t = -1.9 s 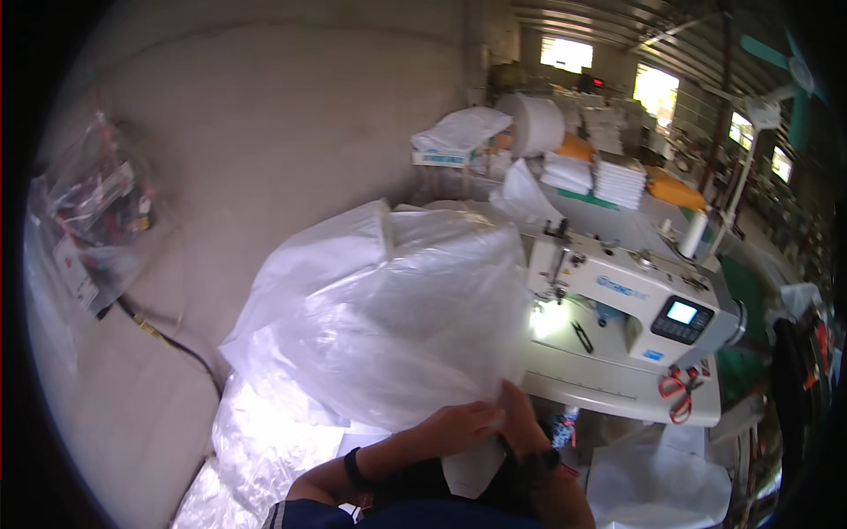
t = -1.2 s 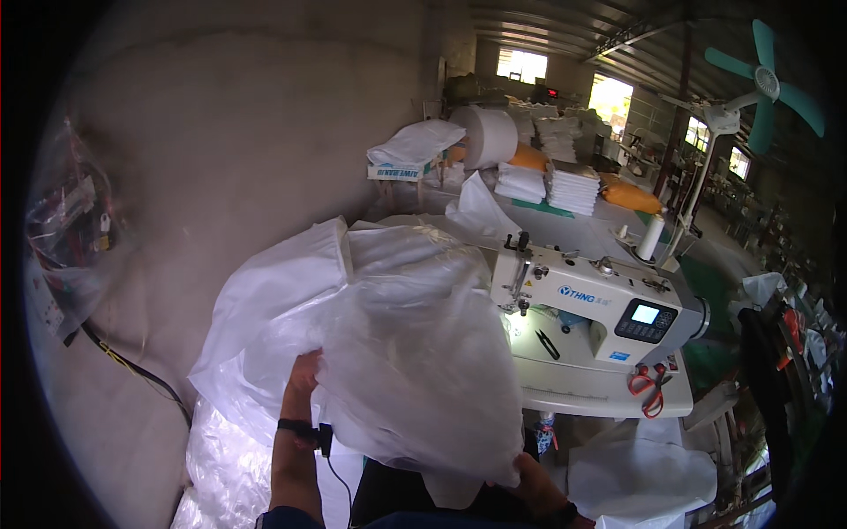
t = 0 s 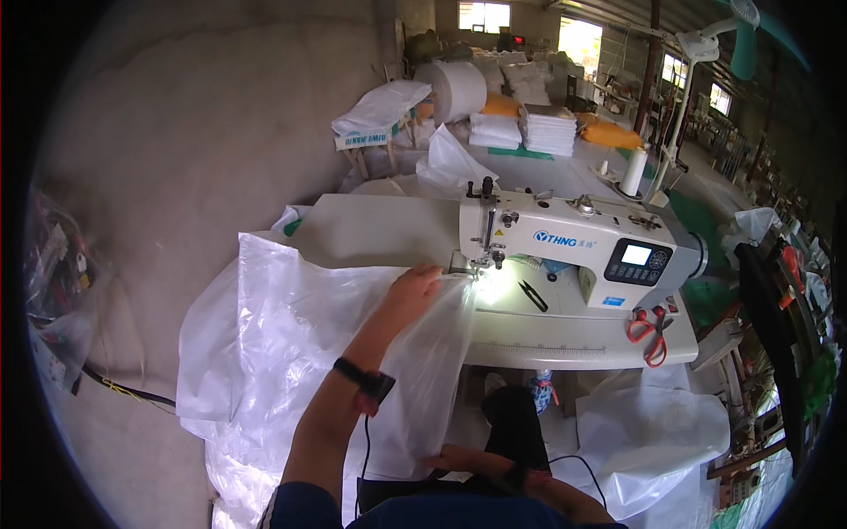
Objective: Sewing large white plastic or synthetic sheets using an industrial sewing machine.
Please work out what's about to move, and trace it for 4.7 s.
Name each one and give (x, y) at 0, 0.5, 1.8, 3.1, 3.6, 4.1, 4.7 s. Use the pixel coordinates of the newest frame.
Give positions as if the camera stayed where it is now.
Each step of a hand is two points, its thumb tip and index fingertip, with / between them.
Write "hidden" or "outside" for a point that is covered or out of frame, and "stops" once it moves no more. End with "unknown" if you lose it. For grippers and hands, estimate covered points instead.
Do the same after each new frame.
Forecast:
large white plastic bag: (337, 350) (340, 346) (338, 357) (350, 348) (356, 347) (355, 324) (355, 326)
left hand: (435, 287)/(435, 272) (422, 277)/(412, 271) (420, 332)/(413, 312) (437, 350)/(456, 346) (373, 324)/(364, 302) (380, 285)/(369, 266) (379, 280)/(369, 262)
right hand: (420, 461)/(416, 458) (461, 419)/(455, 427) (451, 435)/(441, 437) (471, 368)/(476, 343) (469, 325)/(471, 315) (450, 361)/(447, 358) (428, 398)/(422, 392)

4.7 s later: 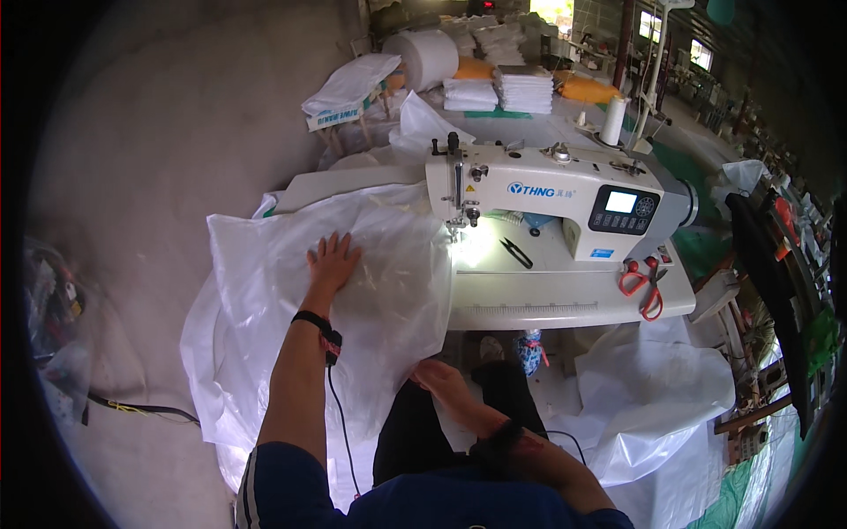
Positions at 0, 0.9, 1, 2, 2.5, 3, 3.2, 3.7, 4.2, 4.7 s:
large white plastic bag: (337, 302) (350, 317) (350, 314) (343, 339) (344, 339) (346, 322) (345, 320) (336, 296) (333, 286) (319, 285)
left hand: (359, 252)/(347, 235) (340, 265)/(328, 248) (343, 260)/(330, 244) (428, 428)/(425, 427) (454, 443)/(448, 442) (447, 433)/(439, 427) (437, 429)/(436, 420) (367, 333)/(351, 307) (430, 398)/(433, 384) (313, 376)/(300, 360)
right hand: (418, 369)/(413, 363) (432, 422)/(420, 420) (446, 431)/(431, 434) (436, 489)/(422, 481) (449, 388)/(449, 378) (454, 376)/(460, 346) (457, 360)/(463, 328) (458, 304)/(460, 292) (464, 263)/(468, 259) (405, 373)/(403, 361)

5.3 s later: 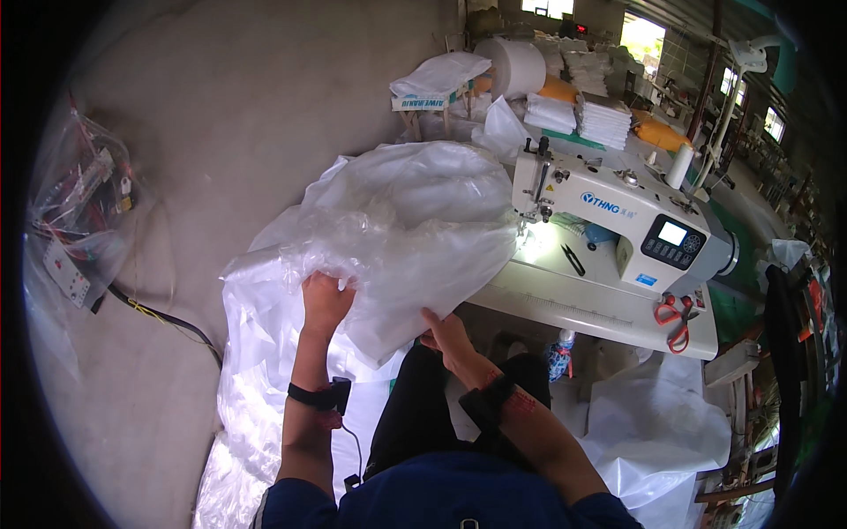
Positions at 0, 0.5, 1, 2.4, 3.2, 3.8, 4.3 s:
large white plastic bag: (384, 245) (385, 256) (376, 259) (397, 292) (391, 289) (376, 273) (363, 276)
left hand: (353, 282)/(345, 279) (365, 340)/(354, 340) (408, 360)/(399, 349) (481, 353)/(481, 352) (476, 414)/(469, 408) (482, 367)/(479, 365) (506, 279)/(501, 263)
right hand: (424, 310)/(422, 312) (464, 382)/(451, 380) (435, 386)/(430, 372) (491, 360)/(486, 360) (491, 351)/(499, 324) (493, 320)/(503, 297) (494, 322)/(497, 317)

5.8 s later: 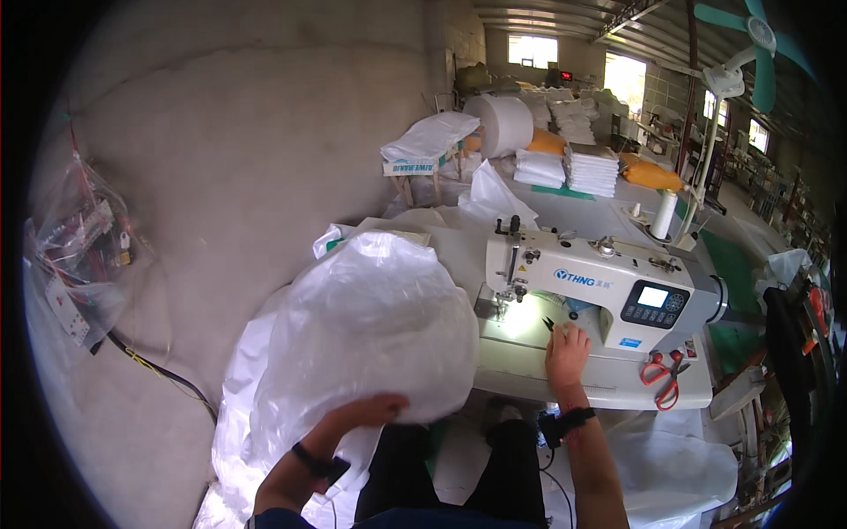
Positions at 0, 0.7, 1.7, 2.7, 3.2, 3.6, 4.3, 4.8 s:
large white plastic bag: (364, 337) (350, 381) (353, 366) (359, 351) (354, 354) (356, 366) (371, 356) (378, 343)
white sewing thread: hidden hidden hidden hidden (576, 229) (609, 210) (741, 214) (608, 65)
left hand: (395, 414)/(407, 408) (380, 311)/(364, 296) (420, 349)/(424, 325) (441, 326)/(439, 307) (455, 356)/(451, 329) (455, 373)/(455, 350) (486, 342)/(485, 326) (483, 349)/(481, 330)
right hand: (555, 335)/(560, 327) (447, 445)/(443, 445) (638, 316)/(635, 308) (703, 258)/(701, 245) (590, 234)/(582, 228) (616, 208)/(616, 210) (770, 203)/(770, 205) (614, 63)/(606, 63)

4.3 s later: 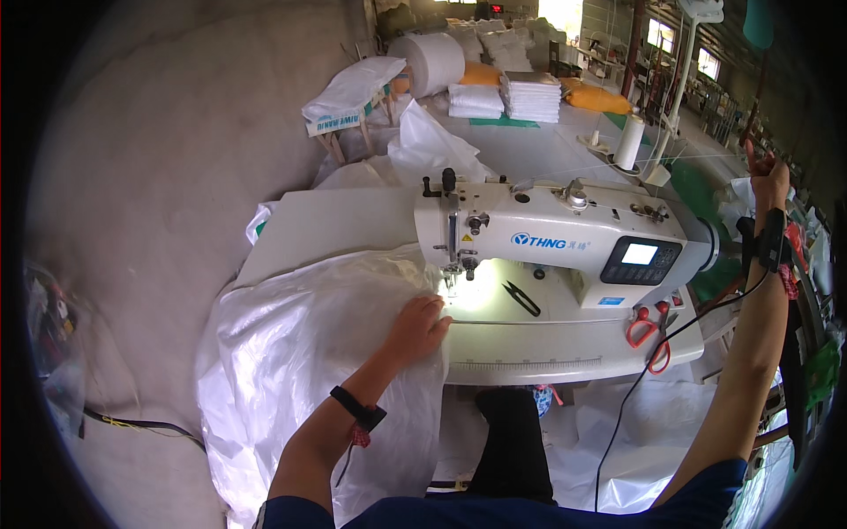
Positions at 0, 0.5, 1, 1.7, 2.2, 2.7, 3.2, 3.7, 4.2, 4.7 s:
large white plastic bag: (320, 364) (325, 351) (327, 344) (318, 345) (320, 371) (321, 372) (320, 360) stops
white sewing thread: (735, 156) outside (546, 53) (523, 188) (549, 178) (573, 183) (582, 163) (582, 167) (573, 151) (533, 189)
left hand: (448, 323)/(443, 303) (446, 331)/(440, 309) (450, 327)/(441, 305) (441, 318)/(435, 300) (438, 311)/(429, 290) (445, 317)/(437, 286) (449, 304)/(438, 276) (450, 309)/(436, 280) (452, 299)/(439, 272) (443, 383)/(442, 369)
right hand: (769, 150)/(769, 152) outside (567, 75)/(558, 64) (536, 197)/(526, 191) (557, 182)/(554, 181) (587, 181)/(584, 184) (597, 164)/(592, 164) (596, 168)/(594, 169) (585, 149)/(579, 148) (501, 424)/(503, 398)

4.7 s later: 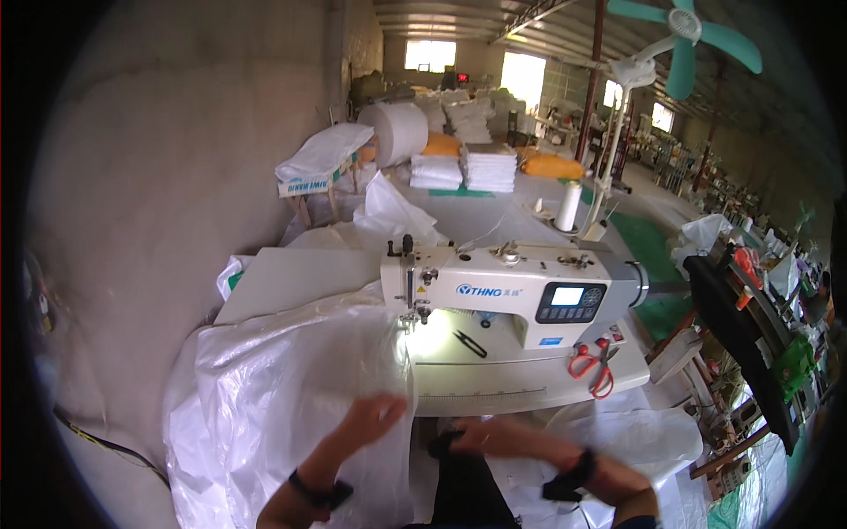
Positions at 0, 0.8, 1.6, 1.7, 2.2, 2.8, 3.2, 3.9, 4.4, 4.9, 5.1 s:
large white plastic bag: (291, 403) (269, 369) (299, 390) stops
left hand: (403, 413)/(401, 402) (393, 523)/(393, 509) (375, 473)/(381, 472) (375, 473)/(382, 472) (366, 416)/(372, 415) (400, 410)/(405, 409) (413, 410)/(418, 410) (433, 405)/(438, 405) (441, 408)/(446, 408) (434, 418)/(439, 419) (407, 437)/(412, 438)
right hand: (459, 447)/(458, 426) (337, 453)/(331, 445) (511, 234)/(506, 188) (512, 255)/(510, 206) (501, 389)/(501, 378) stops

